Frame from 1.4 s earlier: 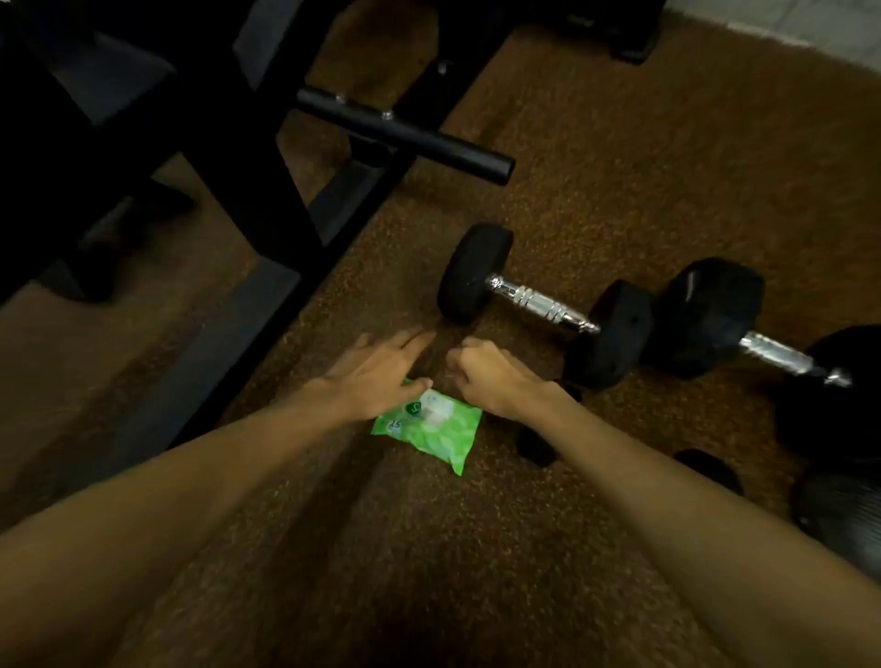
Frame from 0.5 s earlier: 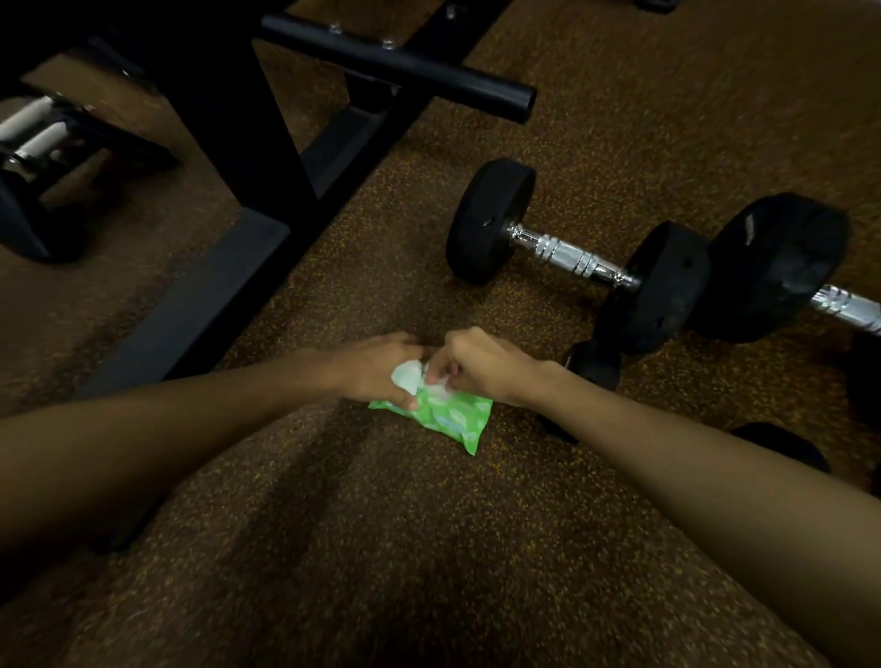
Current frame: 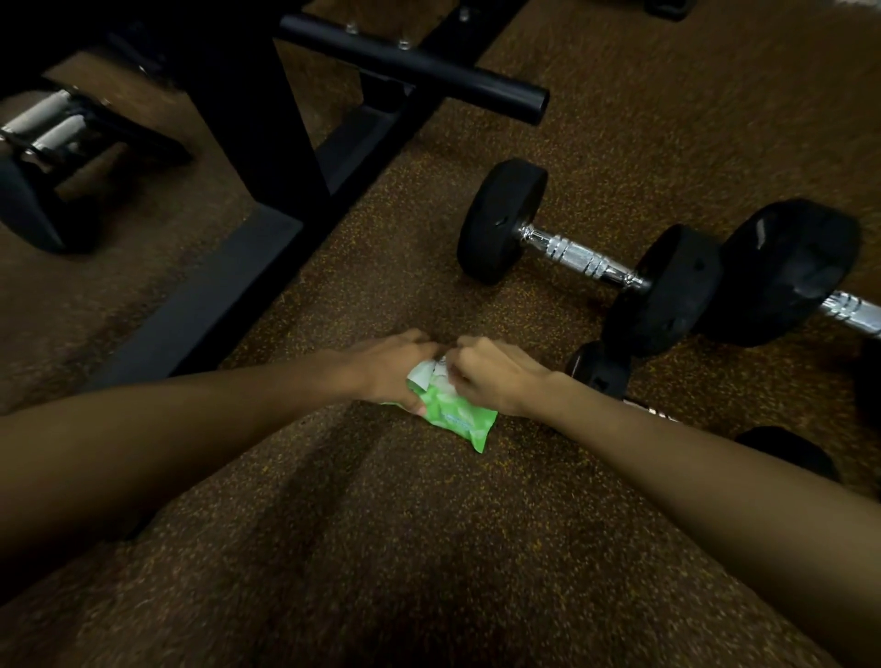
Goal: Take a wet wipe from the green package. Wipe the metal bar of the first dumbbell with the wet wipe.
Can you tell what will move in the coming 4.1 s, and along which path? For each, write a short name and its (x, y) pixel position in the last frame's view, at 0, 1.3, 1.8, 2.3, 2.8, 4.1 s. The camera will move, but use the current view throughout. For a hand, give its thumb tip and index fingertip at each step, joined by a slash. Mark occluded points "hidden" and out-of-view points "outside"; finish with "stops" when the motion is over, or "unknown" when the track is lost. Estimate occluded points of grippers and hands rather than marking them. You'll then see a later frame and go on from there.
white wet wipe: hidden (454, 378) (453, 362) (555, 288) (610, 305) (671, 420)
left hand: (426, 411)/(447, 351) (424, 410)/(443, 346) (425, 411)/(440, 356) (510, 303)/(514, 298) (612, 338)/(627, 304) (615, 454)/(649, 361)
right hand: (451, 370)/(454, 366) (464, 369)/(466, 373) (459, 339)/(462, 343) (544, 263)/(534, 255) (619, 276)/(624, 248) (668, 401)/(658, 401)

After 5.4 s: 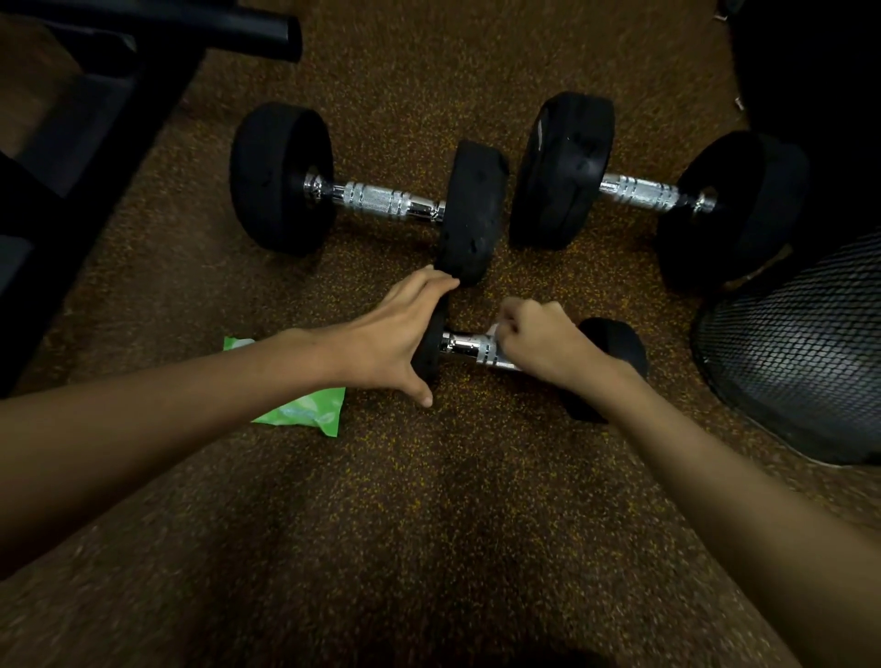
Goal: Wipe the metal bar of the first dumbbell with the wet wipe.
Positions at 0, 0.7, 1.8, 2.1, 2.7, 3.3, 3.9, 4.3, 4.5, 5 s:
white wet wipe: (496, 337) hidden (505, 357) (513, 346) (529, 342) (503, 328) (482, 327) (500, 332) (474, 337) (473, 342)
right hand: (501, 319)/(497, 334) (502, 328)/(506, 359) (505, 381)/(488, 320) (508, 334)/(498, 320) (538, 355)/(530, 328) (497, 317)/(487, 331) (471, 314)/(458, 321) (490, 319)/(474, 324) (461, 323)/(446, 325) (462, 329)/(445, 327)

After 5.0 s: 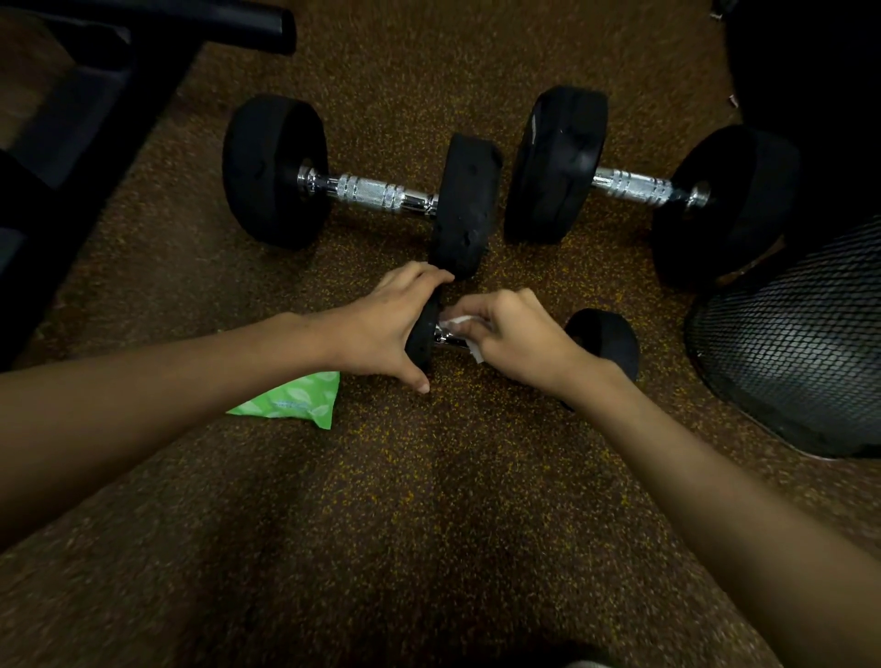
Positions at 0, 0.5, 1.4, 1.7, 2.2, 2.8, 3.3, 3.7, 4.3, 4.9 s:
white wet wipe: (465, 335) (468, 348) (465, 335) (451, 350) (464, 323) (448, 322) (439, 346) (442, 342) (446, 335) (448, 318)
right hand: (455, 321)/(438, 320) (466, 332)/(445, 301) (466, 325)/(467, 323) (468, 360)/(450, 309) (454, 321)/(449, 319) (453, 315)/(456, 327) (453, 356)/(454, 324) unknown

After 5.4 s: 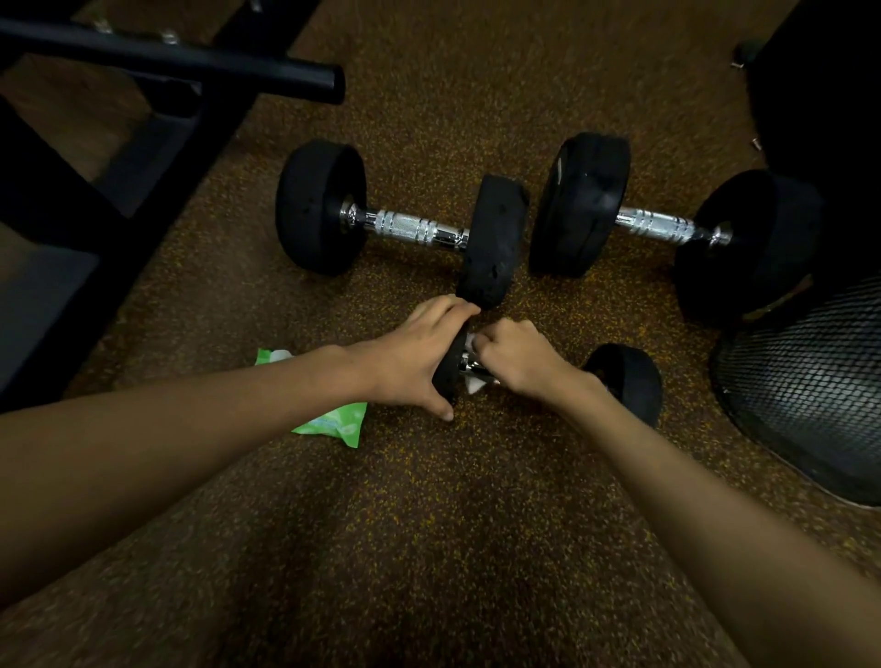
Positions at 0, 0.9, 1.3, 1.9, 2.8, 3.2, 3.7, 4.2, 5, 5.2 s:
white wet wipe: (475, 375) (470, 356) (495, 368) (475, 342) (468, 373) (491, 421) (570, 334) (548, 353) (545, 362) (544, 364)
left hand: (460, 418)/(476, 303) (459, 415)/(478, 301) (459, 417)/(478, 301) (457, 419)/(477, 303) (456, 422)/(476, 306) (477, 402)/(490, 290) (589, 308)/(588, 320) (559, 346)/(552, 348) (601, 366)/(580, 383) (564, 358)/(577, 359)
right hand: (479, 336)/(480, 356) (480, 360)/(471, 361) (505, 386)/(501, 356) (474, 336)/(477, 353) (492, 408)/(479, 360) (514, 434)/(492, 402) (574, 352)/(598, 299) (623, 346)/(610, 329) stops

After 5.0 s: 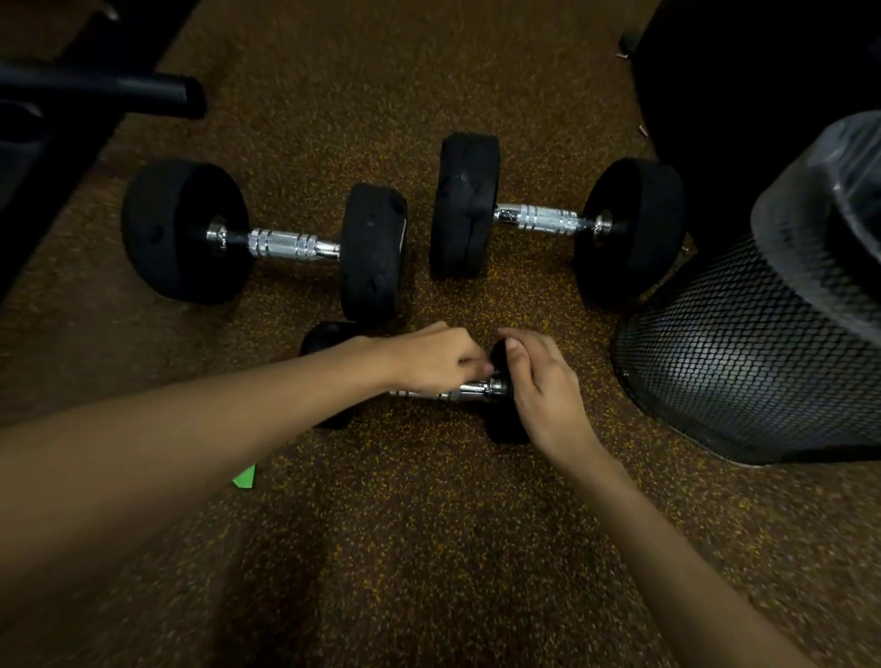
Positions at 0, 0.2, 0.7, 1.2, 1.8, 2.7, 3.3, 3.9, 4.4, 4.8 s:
white wet wipe: (440, 370) (439, 372) (442, 375) hidden hidden hidden (459, 405) (462, 407) (465, 408) (464, 417)
left hand: (493, 368)/(478, 387) (455, 364)/(472, 363) (456, 365)/(472, 365) (462, 396)/(490, 388) (469, 402)/(497, 365) (449, 412)/(486, 377) (488, 361)/(471, 396) (428, 418)/(473, 406) (452, 403)/(471, 385) (457, 414)/(470, 395)

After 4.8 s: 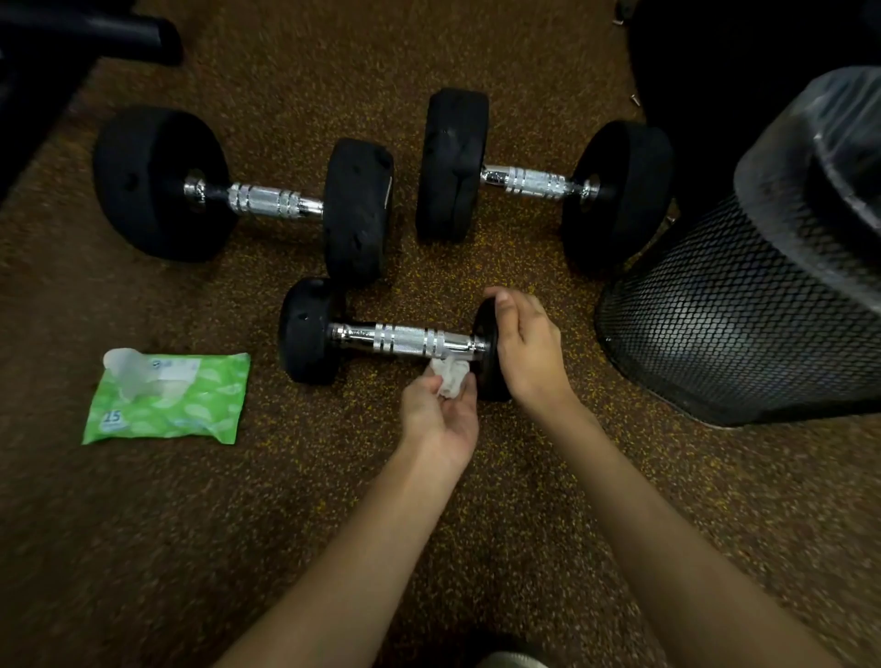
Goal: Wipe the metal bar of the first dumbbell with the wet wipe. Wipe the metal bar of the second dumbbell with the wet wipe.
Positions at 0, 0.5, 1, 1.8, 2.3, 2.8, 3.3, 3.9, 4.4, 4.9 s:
white wet wipe: (449, 376) (450, 372) (460, 358) hidden hidden hidden hidden hidden (277, 94) (157, 5)
left hand: (442, 373)/(454, 355) (448, 375)/(459, 358) (453, 367)/(468, 340) (463, 350)/(461, 340) (469, 321)/(450, 331) (469, 324)/(451, 335) (433, 382)/(469, 336) (396, 405)/(443, 378) (251, 19)/(284, 64) outside/(230, 9)
right hand: (504, 296)/(487, 290) (507, 302)/(491, 294) (505, 299)/(489, 291) (504, 306)/(488, 296) (505, 306)/(490, 296) (504, 306)/(488, 296) (505, 305)/(489, 296) (500, 303)/(488, 290) (299, 90)/(308, 117) outside/(179, 31)

